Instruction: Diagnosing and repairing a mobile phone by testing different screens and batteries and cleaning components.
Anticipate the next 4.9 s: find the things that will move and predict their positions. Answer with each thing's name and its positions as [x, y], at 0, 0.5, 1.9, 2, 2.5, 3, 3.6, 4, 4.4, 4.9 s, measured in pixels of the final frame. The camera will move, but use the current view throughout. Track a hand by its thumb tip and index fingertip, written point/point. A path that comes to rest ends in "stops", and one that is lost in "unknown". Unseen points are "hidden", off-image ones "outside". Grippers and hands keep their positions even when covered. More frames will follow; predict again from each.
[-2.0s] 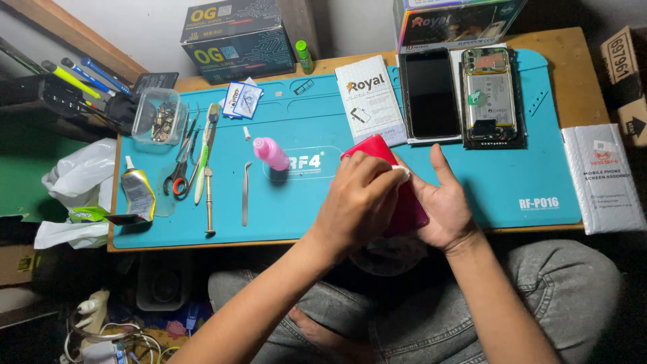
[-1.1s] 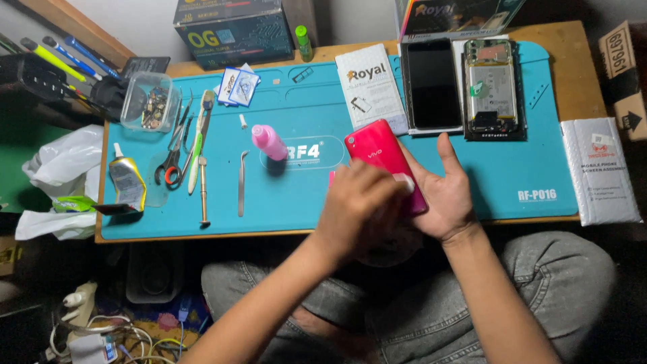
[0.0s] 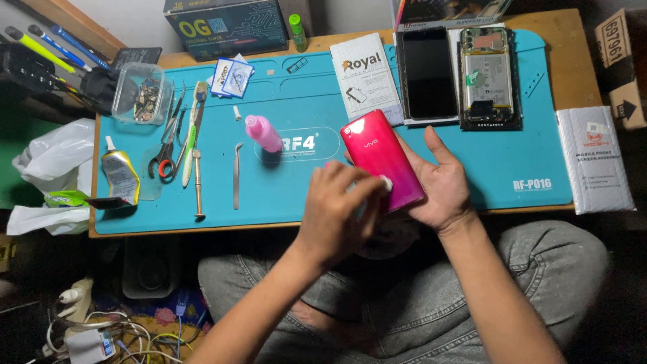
red Vivo smartphone: [382, 162] [380, 160] [380, 167] [379, 167] [383, 171] [385, 171] [386, 171] [388, 174] [391, 176] [399, 163]
small white cleaning wipe: [386, 183] [397, 194] [337, 139] [322, 130] [360, 158] [336, 143] [349, 145] [354, 131] [375, 127] [379, 156]
left hand: [376, 192]/[386, 186] [391, 200]/[401, 198] [331, 145]/[335, 140] [315, 132]/[321, 131] [354, 162]/[356, 159] [334, 146]/[334, 135] [345, 153]/[351, 147] [349, 138]/[357, 136] [368, 134]/[376, 134] [372, 160]/[384, 159]
right hand: [430, 128]/[380, 125] [427, 125]/[374, 119] [428, 131]/[378, 125] [427, 128]/[377, 120] [426, 140]/[384, 134] [416, 134]/[379, 129] [410, 146]/[384, 144] [407, 147]/[383, 143] [405, 151]/[382, 146] [419, 134]/[394, 131]

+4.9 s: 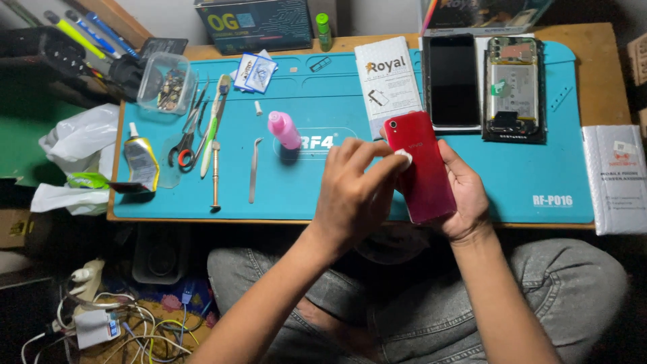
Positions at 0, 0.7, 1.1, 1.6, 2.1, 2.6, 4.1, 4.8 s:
small white cleaning wipe: [403, 158] [407, 146] [439, 205] [294, 186] [335, 205] hidden hidden hidden
pink bottle cap: [347, 172] [347, 172] [347, 172] [347, 172] [347, 172] [347, 172] [346, 174] [258, 112]
left hand: [397, 161]/[409, 160] [406, 151]/[409, 149] [431, 211]/[437, 202] [288, 183]/[291, 178] [327, 203]/[330, 195] [325, 196]/[328, 188] [350, 194]/[341, 163] [256, 117]/[263, 97]
right hand: [442, 139]/[417, 135] [455, 144]/[419, 137] [467, 136]/[421, 127] [470, 127]/[415, 118] [474, 126]/[414, 117] [471, 128]/[412, 120] [474, 126]/[414, 117] [474, 122]/[408, 115]

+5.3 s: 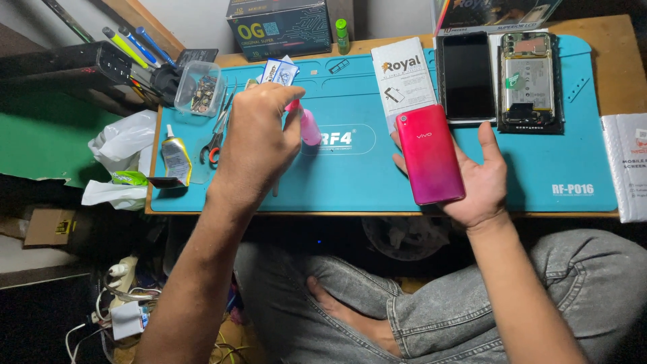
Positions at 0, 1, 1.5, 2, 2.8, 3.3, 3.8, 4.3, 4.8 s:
red Vivo smartphone: [430, 155] [443, 149] [438, 151] [447, 148] [434, 151] [429, 141] [422, 138] [431, 143] [427, 151]
pink plastic bottle: [308, 125] [351, 129] [405, 153] [399, 157] [409, 156] [195, 17] [216, 33] [221, 41] [221, 41]
pink bottle cap: [293, 104] [328, 117] [402, 129] [372, 148] [380, 135] outside [187, 5] [199, 9] [199, 9]
left hand: [293, 110]/[306, 94] [359, 137]/[347, 97] [440, 154]/[434, 103] [391, 158]/[427, 97] [392, 136]/[394, 122] outside [187, 15]/[190, 3] [241, 31]/[231, 6] [487, 148]/[458, 79]
right hand: [493, 115]/[429, 109] [466, 134]/[421, 123] [435, 161]/[433, 141] [434, 157]/[435, 131] [431, 160]/[428, 141] [467, 122]/[418, 112] [454, 124]/[409, 110] [478, 105]/[409, 111] [469, 136]/[434, 137]

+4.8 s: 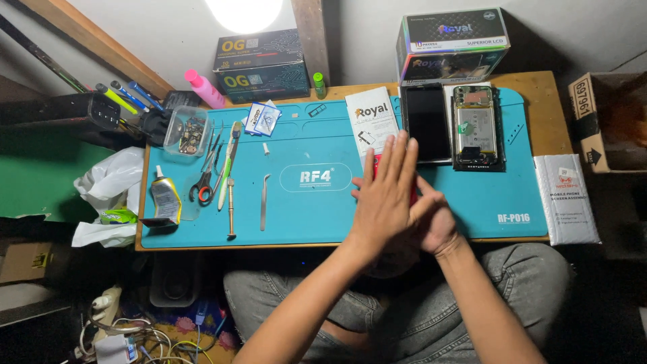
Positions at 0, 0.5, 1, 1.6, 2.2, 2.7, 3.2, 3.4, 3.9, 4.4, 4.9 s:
red Vivo smartphone: [396, 187] [401, 188] [400, 196] [372, 212] [343, 209] [254, 264] [263, 270] [238, 286] [175, 333] outside [209, 315]
light blue charging cable: hidden hidden hidden hidden hidden hidden hidden [210, 297] [186, 339] [205, 300] [191, 305]
left hand: [440, 194]/[415, 140] [451, 221]/[436, 165] [355, 192]/[355, 172] [364, 228]/[361, 212] [185, 285]/[192, 284] [175, 339]/[178, 334] [219, 306]/[223, 304] [205, 302]/[210, 301] [187, 349]/[189, 331] [207, 282]/[211, 285] [205, 345]/[210, 335]
right hand: [429, 174]/[401, 175] [423, 168]/[396, 168] [421, 172]/[380, 176] [373, 213]/[366, 202] [349, 215]/[340, 194] [262, 262]/[269, 258] [266, 268]/[269, 252] [237, 286]/[239, 263] [161, 325]/[173, 306] outside/[174, 346] [221, 300]/[208, 293]

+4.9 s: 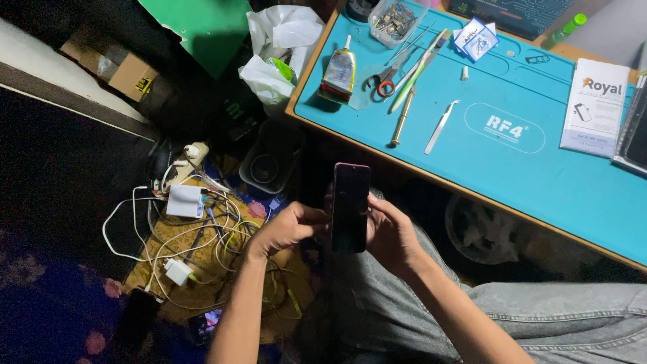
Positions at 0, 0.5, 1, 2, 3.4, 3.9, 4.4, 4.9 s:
red Vivo smartphone: [350, 207] [353, 265] [384, 265] outside outside outside outside outside
light blue charging cable: [322, 191] [326, 186] [274, 192] [479, 259] [477, 249] [478, 250] [545, 223] [533, 236]
left hand: [328, 232]/[335, 226] [313, 172]/[331, 170] [227, 133]/[245, 120] [598, 214]/[595, 227] [596, 213]/[596, 225] [598, 212]/[595, 225] [569, 170]/[568, 185] [591, 131]/[570, 116]
right hand: [375, 198]/[352, 187] [372, 262]/[347, 238] [403, 259]/[372, 242] outside outside outside outside outside

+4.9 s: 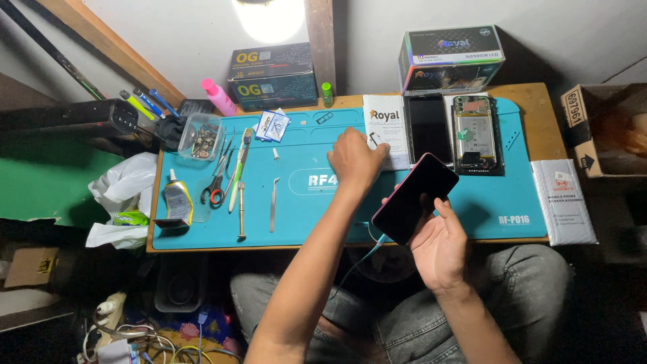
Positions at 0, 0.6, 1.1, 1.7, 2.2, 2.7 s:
red Vivo smartphone: [416, 198] [383, 203] [359, 212] [333, 218] [326, 218] [322, 218]
light blue charging cable: [349, 273] [333, 290] [321, 305] [317, 314] [316, 312] [328, 305]
white Royal bubble-wrap pouch: [385, 131] [281, 206] [258, 230] [270, 231] [268, 231] [270, 226]
left hand: [384, 148]/[364, 144] [242, 196]/[288, 178] [221, 218]/[268, 205] [257, 226]/[266, 215] [254, 230]/[263, 218] [267, 229]/[268, 217]
right hand: [436, 191]/[425, 181] [406, 198]/[396, 183] [377, 210]/[369, 180] [361, 208]/[337, 190] [351, 210]/[321, 199] [348, 218]/[331, 195]

